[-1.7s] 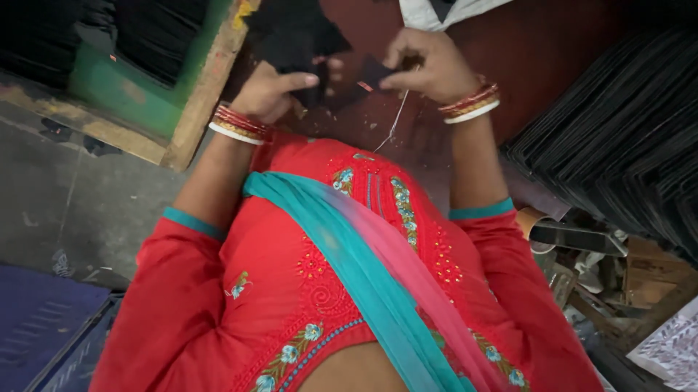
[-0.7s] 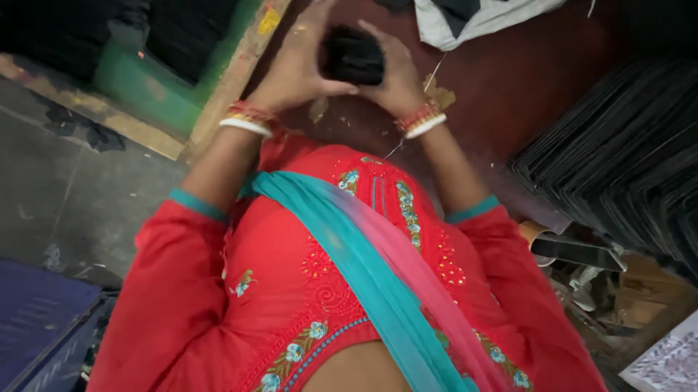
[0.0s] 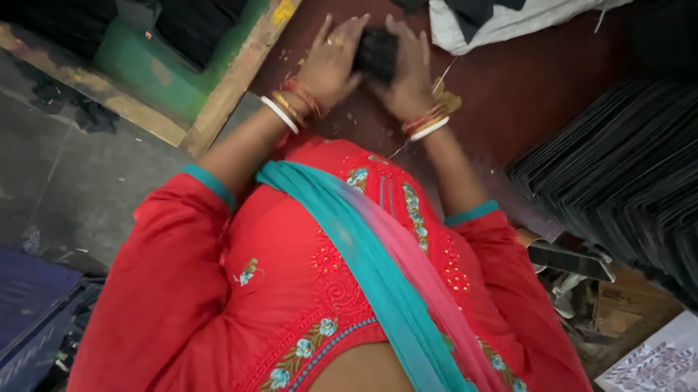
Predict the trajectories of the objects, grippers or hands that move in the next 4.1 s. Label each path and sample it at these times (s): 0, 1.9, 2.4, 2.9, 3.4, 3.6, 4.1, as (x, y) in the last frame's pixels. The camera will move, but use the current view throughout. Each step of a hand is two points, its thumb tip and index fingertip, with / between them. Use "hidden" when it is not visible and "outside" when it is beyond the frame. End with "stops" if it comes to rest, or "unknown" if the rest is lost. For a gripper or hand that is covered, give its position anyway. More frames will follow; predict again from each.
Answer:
stack of black fabric pieces: (376, 54) hidden (147, 24) (150, 34) stops
bundle of black printed fabric pieces: (474, 13) (474, 13) (474, 13) (423, 42) (371, 71) (388, 69) (363, 82)
right hand: (368, 76)/(392, 19) (270, 85)/(267, 72) (338, 44)/(340, 38) unknown

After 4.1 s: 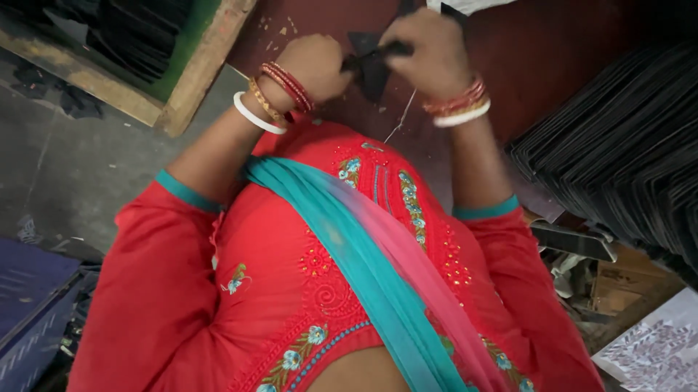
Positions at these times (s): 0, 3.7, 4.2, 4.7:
right hand: (391, 58)/(384, 47) (401, 48)/(421, 32) unknown

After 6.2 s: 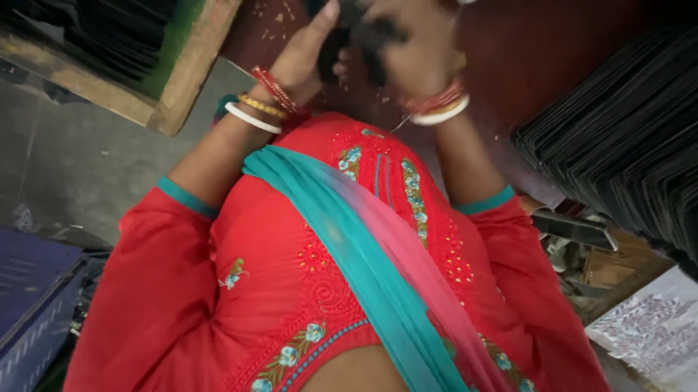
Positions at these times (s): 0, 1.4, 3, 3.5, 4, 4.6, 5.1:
bundle of black printed fabric pieces: (349, 30) (354, 23) outside outside (313, 6) outside outside
left hand: (337, 9)/(355, 28) (358, 56)/(336, 17) (340, 12)/(339, 5) (345, 27)/(340, 8) (333, 38)/(328, 16) (348, 18)/outside outside
right hand: (371, 29)/(366, 9) (385, 26)/(381, 25) outside outside outside outside outside

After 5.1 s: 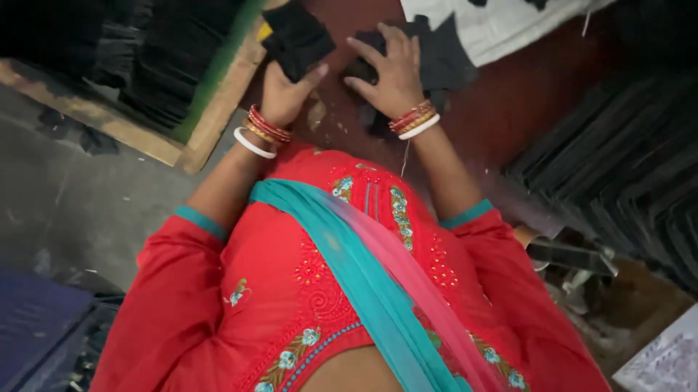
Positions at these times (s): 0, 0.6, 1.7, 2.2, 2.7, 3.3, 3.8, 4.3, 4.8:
bundle of black printed fabric pieces: (297, 39) (282, 32) (284, 36) (292, 39) (399, 83) (340, 46) (344, 51) (272, 44) (312, 53)
loose pile of black printed fabric pieces: (420, 65) (382, 68) (382, 68) (382, 68) (382, 68) (382, 68) (382, 68) (369, 69) (348, 67)
left hand: (324, 73)/(321, 48) (319, 63)/(310, 58) (315, 52)/(305, 52) (321, 65)/(313, 53) (381, 107)/(386, 58) (361, 80)/(367, 52) (361, 85)/(364, 62) (303, 59)/(297, 45) (327, 94)/(328, 74)
right hand: (355, 75)/(364, 34) (452, 70)/(487, 38) (435, 86)/(445, 63) (433, 98)/(456, 83) (426, 86)/(430, 75) (385, 82)/(392, 61) (407, 58)/(406, 45) (362, 101)/(377, 86) (352, 81)/(356, 52)

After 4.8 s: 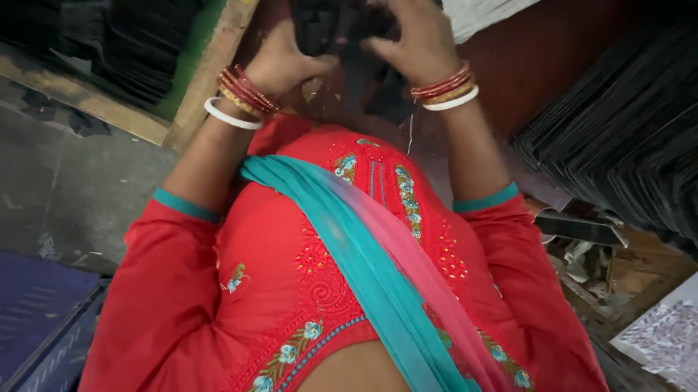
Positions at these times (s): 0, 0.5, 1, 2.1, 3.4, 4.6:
bundle of black printed fabric pieces: (320, 24) (344, 30) (302, 18) (308, 20) (288, 15) (350, 41)
left hand: (337, 70)/(338, 48) (355, 61)/(334, 3) (330, 41)/(324, 23) (331, 44)/(332, 26) (319, 36)/(316, 8) (357, 74)/outside
right hand: (364, 55)/(369, 22) (377, 13)/(382, 12) (402, 59)/(399, 19) (408, 79)/(399, 56) unknown

